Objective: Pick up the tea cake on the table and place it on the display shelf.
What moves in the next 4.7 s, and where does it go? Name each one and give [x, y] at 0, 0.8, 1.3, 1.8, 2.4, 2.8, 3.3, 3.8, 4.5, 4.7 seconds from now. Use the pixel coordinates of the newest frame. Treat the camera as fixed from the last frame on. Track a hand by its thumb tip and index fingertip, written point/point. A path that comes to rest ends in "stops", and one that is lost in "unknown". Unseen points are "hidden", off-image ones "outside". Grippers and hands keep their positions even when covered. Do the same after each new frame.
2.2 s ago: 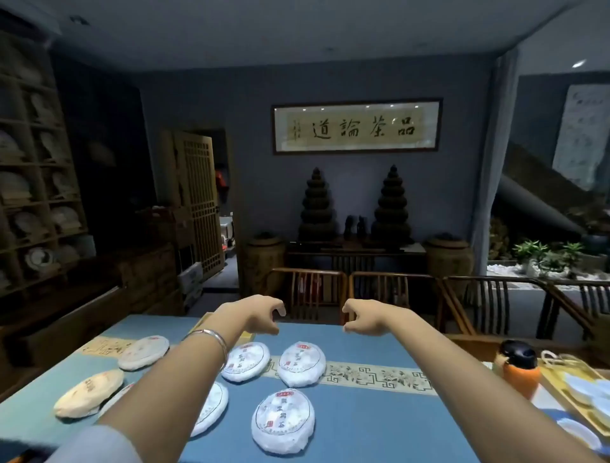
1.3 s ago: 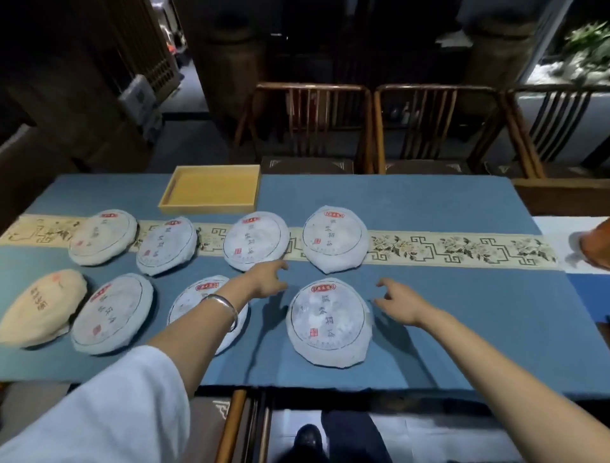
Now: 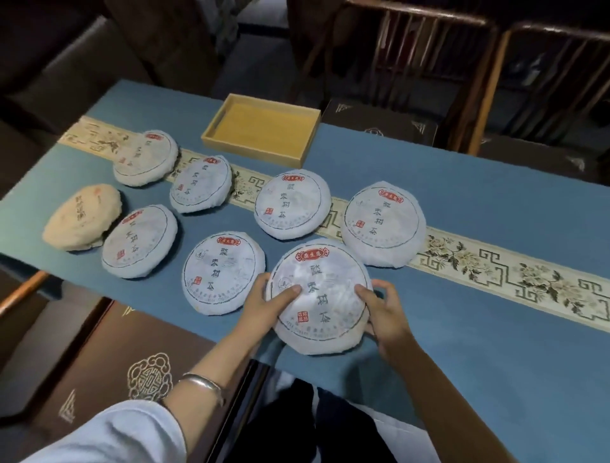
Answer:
white paper-wrapped tea cake with red label: [319, 296] [116, 404] hidden hidden hidden hidden hidden hidden hidden hidden
left hand: [299, 288]/[286, 277] [58, 444]/[42, 422] unknown
right hand: [356, 286]/[364, 284] [200, 357]/[195, 345] unknown

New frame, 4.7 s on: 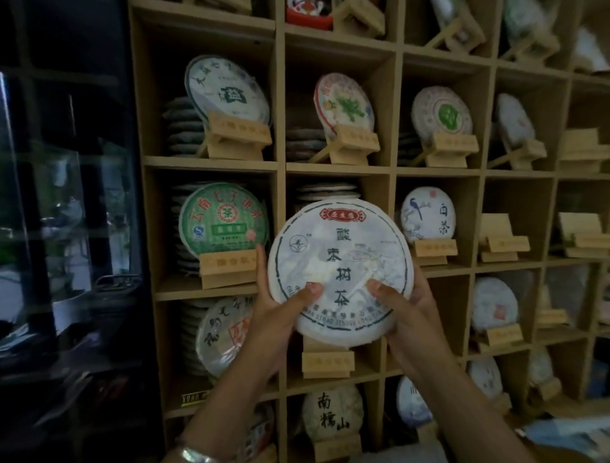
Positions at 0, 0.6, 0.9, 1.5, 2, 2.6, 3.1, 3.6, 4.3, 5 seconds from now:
white paper-wrapped tea cake with red label: [340, 271] [377, 229] [386, 228] [391, 229] [415, 212] [402, 231] [393, 234] [378, 240] [332, 217] [323, 218]
wooden tea cake display stand: [331, 247] [331, 247] [321, 250] [327, 253] [381, 282] [399, 293] [394, 294] [384, 298] [336, 264] [323, 261]
left hand: [323, 287]/[278, 235] [331, 251]/[295, 220] [335, 266]/[296, 236] [331, 266]/[308, 239] [377, 292]/[356, 264] [394, 297]/[371, 259] [390, 300]/[365, 263] [377, 299]/[354, 268] [330, 258]/[314, 238] [317, 252]/[299, 239]
right hand: [367, 284]/[381, 248] [397, 240]/[415, 213] [405, 238]/[420, 212] [410, 237]/[425, 213] [436, 226]/[456, 198] [431, 242]/[440, 213] [434, 226]/[442, 220] [424, 228]/[416, 232] [362, 211]/[356, 219] [348, 217]/[341, 223]

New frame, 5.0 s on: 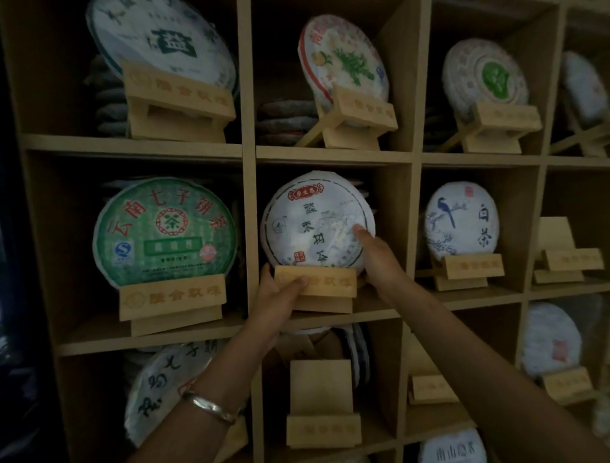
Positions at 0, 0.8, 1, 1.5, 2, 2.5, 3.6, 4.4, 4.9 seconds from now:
left hand: [307, 277]/[284, 256] [292, 301]/[272, 282] [290, 311]/[280, 293] [477, 402]/[473, 376] unknown
right hand: [353, 225]/[343, 234] [362, 228]/[364, 241] [377, 236]/[387, 239] [594, 386]/[605, 358] unknown

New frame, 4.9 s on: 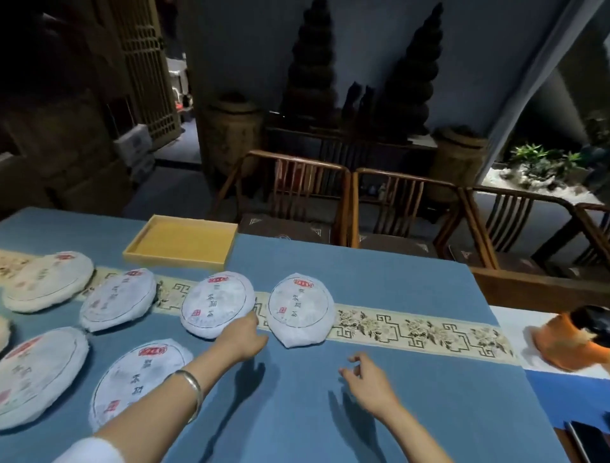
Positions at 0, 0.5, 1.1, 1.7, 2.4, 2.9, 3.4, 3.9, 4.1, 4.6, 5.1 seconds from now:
white paper-wrapped tea cake with red label: [300, 309] [303, 305] [304, 306] [315, 297] [303, 299] [250, 341] outside hidden hidden hidden hidden
left hand: [262, 333]/[255, 324] [279, 325]/[264, 311] [292, 303]/[287, 307] [306, 311]/[304, 300] [265, 270]/[266, 252] [211, 347]/[191, 317] outside unknown
right hand: [342, 367]/[348, 362] [327, 317]/[338, 317] [319, 310]/[326, 318] [332, 305]/[328, 296] [324, 304]/[320, 286] [278, 335]/[266, 316] outside unknown

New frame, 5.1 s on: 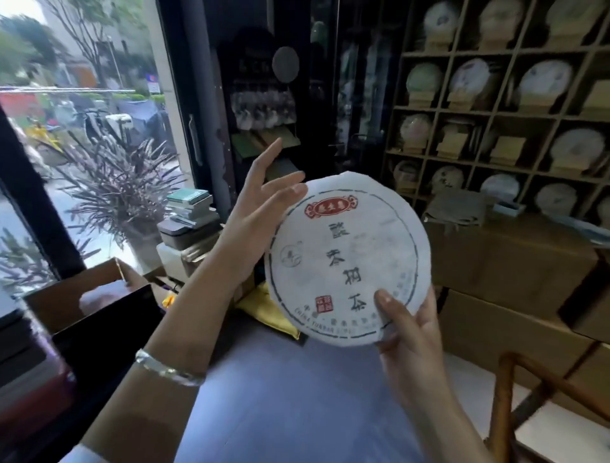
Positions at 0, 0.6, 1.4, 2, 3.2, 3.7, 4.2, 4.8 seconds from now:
white paper-wrapped tea cake with red label: [348, 259] [357, 154] [426, 125] [467, 125] [479, 119] [489, 121] [492, 110] [484, 93]
wooden tea cake display stand: [452, 145] [452, 145] hidden hidden [449, 143] [451, 147] [453, 134] [464, 119]
left hand: [303, 185]/[288, 141] [346, 154]/[328, 128] [418, 126]/[405, 106] [458, 124]/[454, 106] [446, 152]/[435, 142] [448, 152]/[440, 148] [450, 137]/[446, 137] [459, 116]/[461, 113]
right hand: [373, 297]/[394, 257] [366, 174]/[390, 163] [437, 129]/[468, 111] [479, 130]/[493, 118] [485, 121]/[500, 112] [494, 123]/[509, 115] [498, 113]/[513, 103] [490, 97]/[507, 85]

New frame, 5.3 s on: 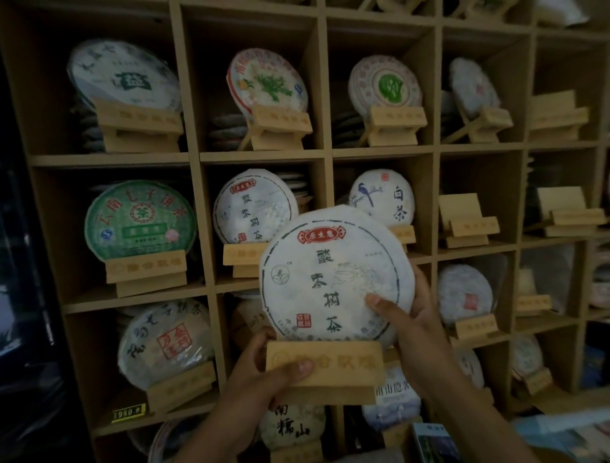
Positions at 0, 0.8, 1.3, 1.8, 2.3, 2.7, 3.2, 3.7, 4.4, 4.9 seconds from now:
white paper-wrapped tea cake with red label: [336, 281] [316, 301] [302, 316] [269, 301] [279, 325] [273, 329] stops
wooden tea cake display stand: [325, 369] [316, 387] [306, 400] [274, 369] [281, 382] [274, 380] [272, 375] [268, 369] stops
left hand: [313, 381]/[300, 339] [305, 403]/[286, 336] [296, 412]/[276, 347] [266, 371]/[249, 336] [274, 383]/[260, 355] [269, 381]/[259, 359] [267, 378]/[255, 358] [265, 367]/[250, 352] [255, 398]/[248, 406] [344, 401]/[341, 407]
right hand: [371, 298]/[392, 253] [375, 264]/[366, 256] [342, 275]/[327, 275] [319, 313]/[318, 302] [315, 343]/[317, 328] [306, 346]/[308, 333] [298, 340]/[300, 328] [296, 338]/[300, 326] [312, 358]/[316, 353] [421, 393]/[427, 371]

